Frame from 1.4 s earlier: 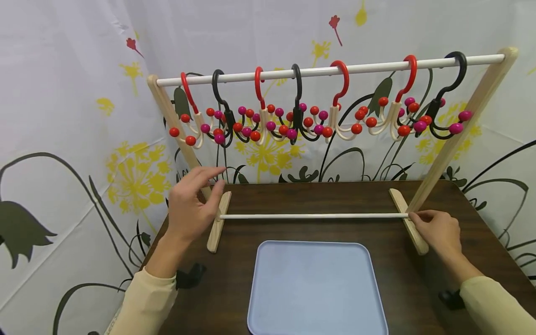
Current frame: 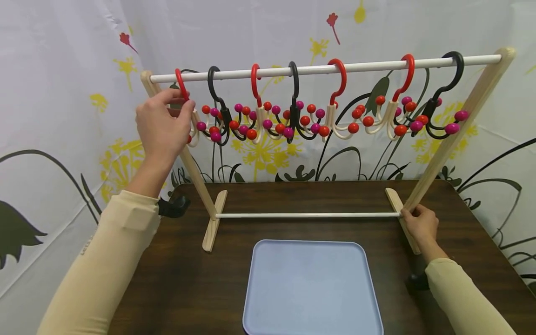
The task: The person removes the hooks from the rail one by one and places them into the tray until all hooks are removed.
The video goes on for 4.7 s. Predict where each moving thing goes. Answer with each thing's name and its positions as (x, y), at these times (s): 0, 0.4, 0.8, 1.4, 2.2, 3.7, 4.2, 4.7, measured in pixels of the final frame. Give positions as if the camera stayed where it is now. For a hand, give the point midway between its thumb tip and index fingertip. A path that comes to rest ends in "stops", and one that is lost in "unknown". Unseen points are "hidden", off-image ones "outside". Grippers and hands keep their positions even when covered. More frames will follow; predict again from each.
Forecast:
red and cream hook with red balls: (193, 115) (193, 116) (182, 110) (159, 111) (235, 229) (350, 256) stops
left hand: (181, 96) (179, 93) (167, 82) (138, 82) (226, 214) (338, 244) (336, 247) (337, 249)

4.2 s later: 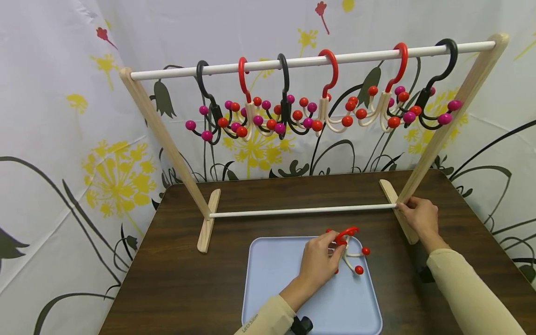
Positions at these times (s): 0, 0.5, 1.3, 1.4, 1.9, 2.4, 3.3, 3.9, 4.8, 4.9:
black hook with magenta balls: (215, 112) (215, 112) (215, 112) (215, 112) (215, 112) (216, 112) (212, 113) (201, 109) (176, 154) (188, 168)
left hand: (333, 242) (334, 243) (266, 182) (236, 158) (188, 99) (205, 105) (203, 106) (189, 100) (164, 148) (177, 160)

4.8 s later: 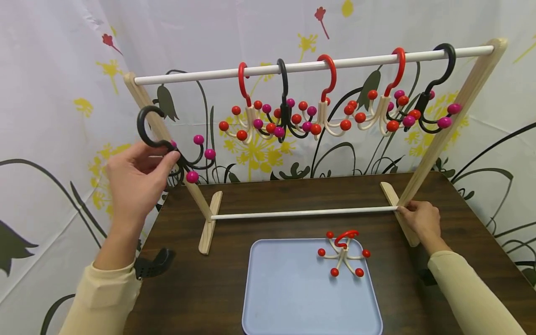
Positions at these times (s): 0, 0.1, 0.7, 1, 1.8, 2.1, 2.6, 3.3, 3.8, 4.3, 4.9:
black hook with magenta balls: (178, 156) (190, 170) (275, 253) (310, 284) (350, 288) (351, 284) stops
left hand: (167, 150) (179, 163) (265, 246) (301, 279) (340, 283) (342, 278) (343, 276) (337, 272) (264, 200) (222, 114) (242, 104)

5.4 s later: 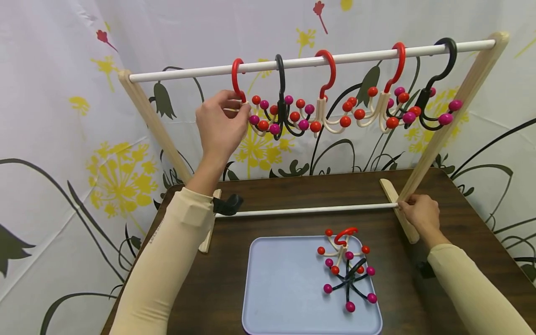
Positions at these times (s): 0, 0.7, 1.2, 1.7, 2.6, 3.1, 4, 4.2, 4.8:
red and cream hook with red balls: (247, 110) (221, 112) (202, 114) (193, 108) (281, 249) (311, 291) (320, 303) (322, 306) (324, 307)
left hand: (236, 101) (208, 101) (187, 103) (179, 97) (270, 242) (300, 283) (309, 296) (311, 298) (314, 299)

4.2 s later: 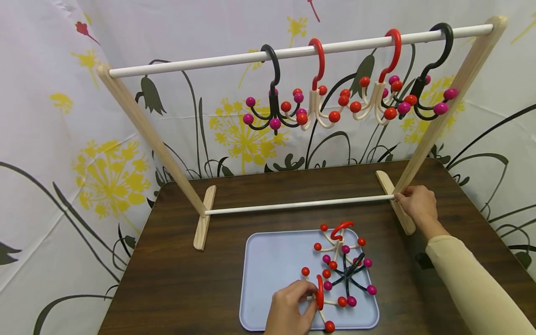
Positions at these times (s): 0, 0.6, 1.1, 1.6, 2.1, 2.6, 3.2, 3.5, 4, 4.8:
black hook with magenta balls: (274, 101) (274, 101) (274, 101) (274, 101) (274, 101) (274, 101) (274, 101) (273, 100) (264, 91) (246, 124)
left hand: (309, 293) (311, 294) (306, 293) (253, 235) (227, 120) (259, 93) (267, 98) (265, 97) (256, 87) (240, 123)

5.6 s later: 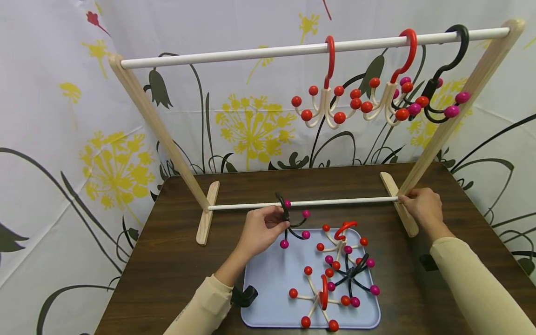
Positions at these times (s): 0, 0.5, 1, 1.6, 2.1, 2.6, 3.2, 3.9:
black hook with magenta balls: (287, 221) (302, 238) (309, 239) (316, 240) stops
left hand: (277, 219) (292, 235) (298, 237) (305, 236) (306, 237) (301, 234) (281, 201) (274, 126)

